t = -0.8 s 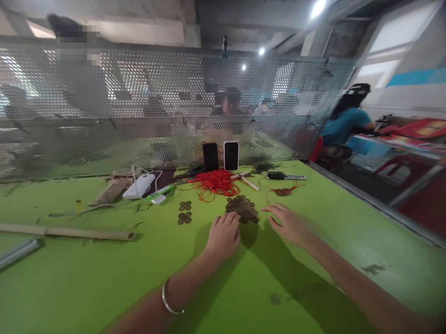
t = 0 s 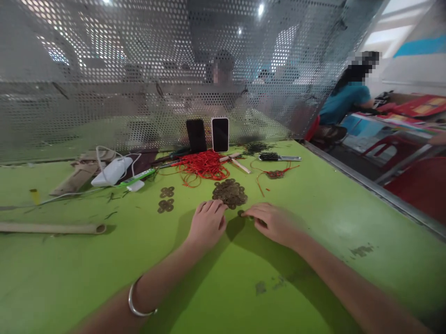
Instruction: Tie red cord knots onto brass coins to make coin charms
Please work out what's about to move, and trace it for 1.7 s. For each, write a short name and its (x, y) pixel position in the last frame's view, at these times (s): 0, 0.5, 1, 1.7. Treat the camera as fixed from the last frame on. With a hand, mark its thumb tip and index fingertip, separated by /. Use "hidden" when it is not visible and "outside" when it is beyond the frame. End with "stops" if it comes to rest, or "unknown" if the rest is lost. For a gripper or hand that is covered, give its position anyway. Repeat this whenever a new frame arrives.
brass coin with square hole: (241, 213) (239, 227) (245, 219) (245, 226)
left hand: (222, 216)/(227, 207) (225, 215)/(232, 214) (228, 215)/(234, 213) (248, 234)/(247, 221)
right hand: (257, 219)/(242, 217) (245, 226)/(241, 219) (246, 219)/(246, 215) (249, 226)/(249, 221)

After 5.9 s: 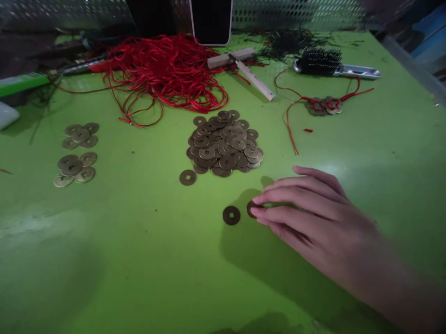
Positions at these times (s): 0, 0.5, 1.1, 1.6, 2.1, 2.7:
brass coin with square hole: (254, 209) (261, 211) (260, 211) (258, 211) (248, 215) (242, 216)
right hand: (266, 218)/(254, 217) (263, 218)/(261, 216) (280, 215)/(257, 207) (290, 214)/(256, 208) (281, 222)/(250, 216) (273, 232)/(242, 217)

